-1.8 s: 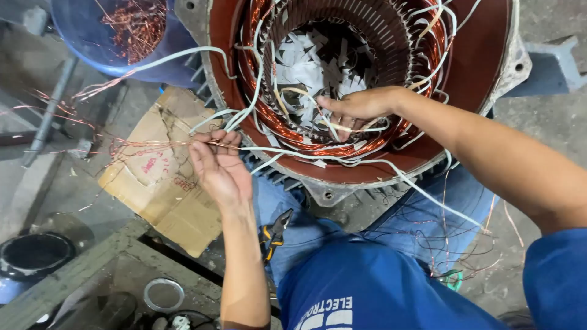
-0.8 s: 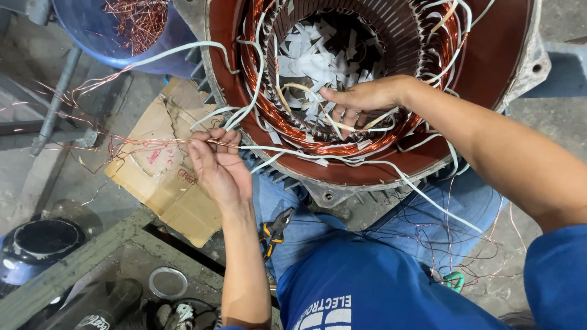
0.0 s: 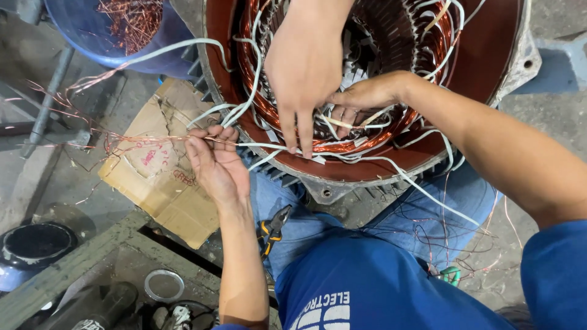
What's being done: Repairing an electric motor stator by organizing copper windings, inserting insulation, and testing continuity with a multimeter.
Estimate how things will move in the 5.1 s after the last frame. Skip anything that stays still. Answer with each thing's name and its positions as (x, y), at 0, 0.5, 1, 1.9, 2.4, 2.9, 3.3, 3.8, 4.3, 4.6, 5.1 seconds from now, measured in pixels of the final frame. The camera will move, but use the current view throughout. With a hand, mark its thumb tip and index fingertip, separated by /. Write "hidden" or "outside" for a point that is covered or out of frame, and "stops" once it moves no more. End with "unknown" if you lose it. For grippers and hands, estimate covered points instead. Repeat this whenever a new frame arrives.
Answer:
right hand: (329, 88)/(337, 124) (327, 95)/(337, 119) (321, 105)/(343, 122) (337, 107)/(356, 112) (361, 86)/(394, 98) (363, 89)/(406, 108) (368, 90)/(404, 105) (383, 87)/(426, 98) (387, 62)/(409, 85) (437, 92)/(419, 89) (443, 110)/(426, 95)

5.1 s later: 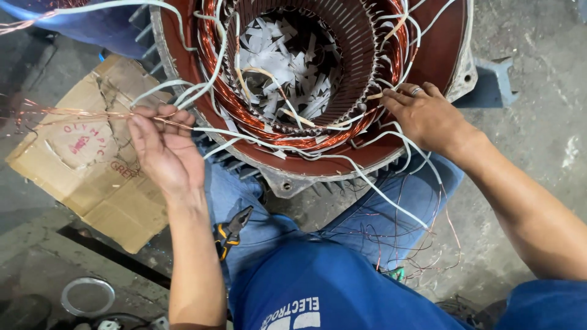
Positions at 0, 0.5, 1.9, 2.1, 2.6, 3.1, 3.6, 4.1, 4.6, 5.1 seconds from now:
left hand: (133, 121)/(149, 116) (134, 119)/(152, 116) (140, 119)/(151, 115) (139, 117)/(152, 114) stops
right hand: (398, 116)/(384, 101) (384, 104)/(379, 101) (397, 108)/(380, 99) (376, 98)/(375, 93) (368, 83)/(380, 81) (364, 89)/(375, 62) (378, 65)/(371, 49) (382, 68)/(383, 47) (378, 72)/(379, 47) (381, 69)/(378, 46)

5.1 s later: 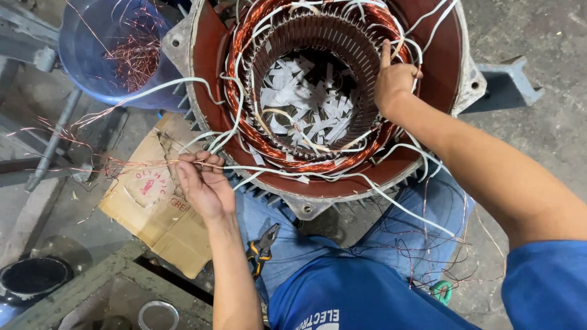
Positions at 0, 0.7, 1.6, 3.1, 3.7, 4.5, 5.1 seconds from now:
right hand: (389, 87)/(383, 66) (371, 90)/(382, 69) (347, 65)/(333, 41) (299, 31)/(320, 8) (301, 39)/(322, 10) (333, 37)/(324, 29) unknown

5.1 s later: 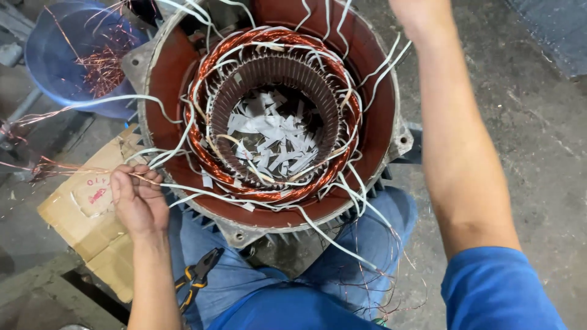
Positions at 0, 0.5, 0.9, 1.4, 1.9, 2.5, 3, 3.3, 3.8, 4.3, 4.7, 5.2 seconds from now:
white-sleeved copper lead wire: (165, 184) (168, 184) (149, 188) (172, 122) (163, 130) (157, 111) (167, 102) (167, 107) (160, 110) (138, 167) (174, 221) (178, 204)
white-sleeved copper lead wire: (339, 18) (351, 3) outside (218, 9) (215, 29) (212, 49) (213, 41) (219, 42) outside (385, 166) (344, 161) (331, 165)
left hand: (113, 174)/(127, 170) (119, 175)/(131, 172) (104, 179)/(120, 175) (149, 107)/(166, 107) (140, 116)/(157, 116) (142, 107)/(155, 132) (159, 103)/(169, 108) (162, 104)/(167, 106) (155, 107)/(162, 121) (116, 155)/(142, 156) (130, 217)/(151, 212) (136, 199)/(156, 195)

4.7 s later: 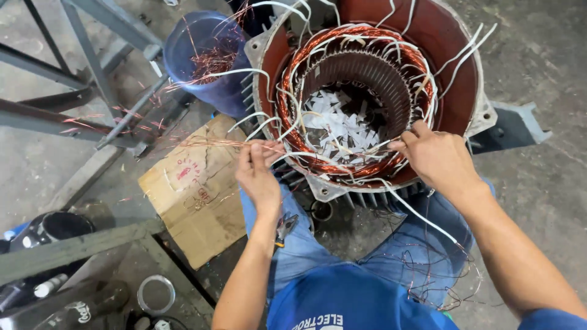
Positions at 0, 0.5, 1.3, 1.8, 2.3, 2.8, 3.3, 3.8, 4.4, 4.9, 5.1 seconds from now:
white-sleeved copper lead wire: (284, 154) (284, 147) (274, 151) (273, 148) (271, 153) (273, 146) (273, 145) (276, 145) (271, 155) (275, 147) (277, 149)
white-sleeved copper lead wire: (426, 126) (410, 135) (465, 80) (516, 57) (517, 21) outside (348, 10) (334, 26) (321, 31) (322, 37) (313, 40)
left hand: (255, 145)/(268, 145) (254, 138)/(268, 137) (242, 143)/(253, 144) (234, 141)/(245, 141) (235, 145)/(245, 146) (236, 136)/(247, 136) (240, 136)/(249, 136) (244, 134)/(253, 133) (237, 145)/(245, 145) (246, 139)/(244, 137) (226, 144)/(218, 144)
right hand: (392, 147)/(409, 145) (375, 148)/(395, 151) (448, 119)/(455, 106) (577, 54)/(534, 55) (522, 10)/(523, 12) outside (341, 10)/(340, 16) (327, 35)/(322, 27) (310, 32)/(318, 35) (307, 36)/(325, 36) (302, 39)/(319, 41)

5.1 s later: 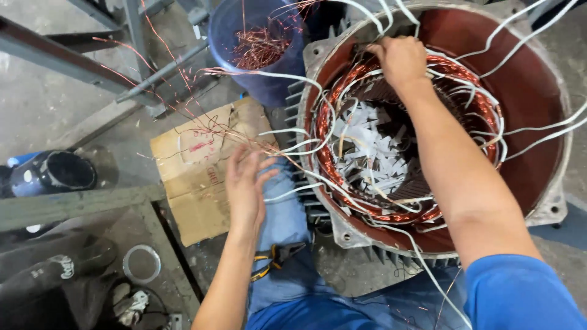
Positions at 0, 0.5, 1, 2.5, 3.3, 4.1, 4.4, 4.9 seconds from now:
white-sleeved copper lead wire: (305, 171) (305, 171) (305, 171) (329, 157) (325, 131) (332, 134) stops
white-sleeved copper lead wire: (376, 50) (384, 42) (368, 49) (366, 45) (366, 31) (349, 81) stops
left hand: (253, 154)/(244, 148) (378, 73)/(378, 72) (355, 58)/(351, 60) (347, 51)/(349, 57) (356, 37)/(351, 39) (343, 86)/(346, 81) (343, 87)/(344, 78) (345, 89)/(342, 91)
right hand: (365, 45)/(382, 53) (373, 43)/(378, 52) (372, 49)/(385, 54) (343, 173)/(347, 177) (327, 141)/(329, 145) (323, 139)/(325, 154) (328, 140)/(327, 150) (333, 139)/(327, 147)

